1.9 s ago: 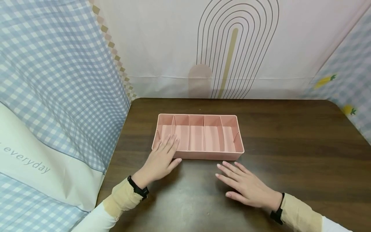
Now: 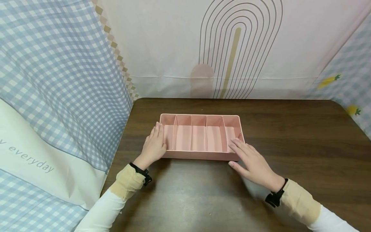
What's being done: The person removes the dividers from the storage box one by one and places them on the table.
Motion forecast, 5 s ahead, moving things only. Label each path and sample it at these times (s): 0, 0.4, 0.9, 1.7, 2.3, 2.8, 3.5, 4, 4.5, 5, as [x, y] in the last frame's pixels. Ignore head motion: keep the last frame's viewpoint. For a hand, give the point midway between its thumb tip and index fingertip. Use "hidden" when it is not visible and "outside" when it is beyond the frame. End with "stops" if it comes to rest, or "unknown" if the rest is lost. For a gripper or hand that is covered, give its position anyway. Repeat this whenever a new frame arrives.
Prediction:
right hand: [230, 153] [230, 145] [229, 141] [226, 140] [227, 141] [227, 141] [228, 142] [228, 141] [229, 138] [229, 138]

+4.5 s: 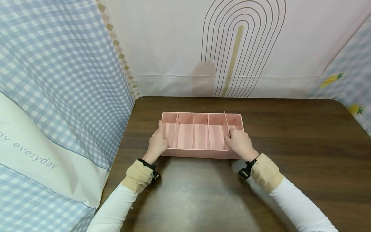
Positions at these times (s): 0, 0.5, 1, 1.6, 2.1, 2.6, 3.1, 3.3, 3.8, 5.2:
pink plastic divider: [227, 130] [227, 129] [227, 129] [227, 128] [228, 127] [228, 126] [229, 125] [229, 125] [232, 122] [247, 121]
right hand: [231, 137] [231, 137] [231, 136] [231, 135] [232, 134] [233, 134] [234, 133] [235, 132] [239, 131] [256, 126]

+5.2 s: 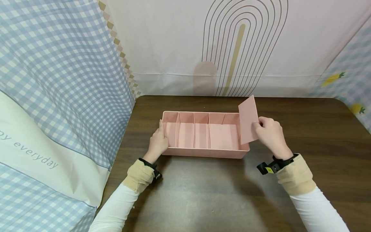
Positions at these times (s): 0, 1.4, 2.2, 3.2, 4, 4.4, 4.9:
pink plastic divider: [249, 120] [264, 122] [260, 130] [259, 136] stops
right hand: [257, 125] [273, 127] [269, 134] [266, 138] [268, 142] [268, 143] [269, 146]

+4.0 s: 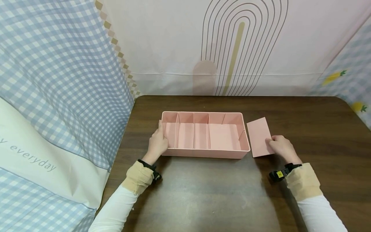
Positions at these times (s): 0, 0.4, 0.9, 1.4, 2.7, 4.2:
right hand: [268, 141] [268, 143] [270, 145] [270, 148] [269, 149] [267, 137]

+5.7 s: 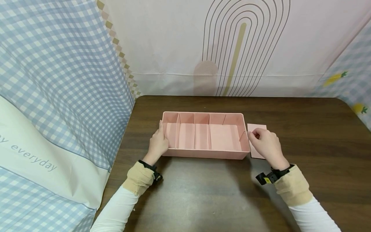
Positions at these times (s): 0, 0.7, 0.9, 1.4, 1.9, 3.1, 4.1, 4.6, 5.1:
right hand: [252, 136] [242, 137] [240, 137] [231, 139] [225, 142] [215, 144] [213, 147] stops

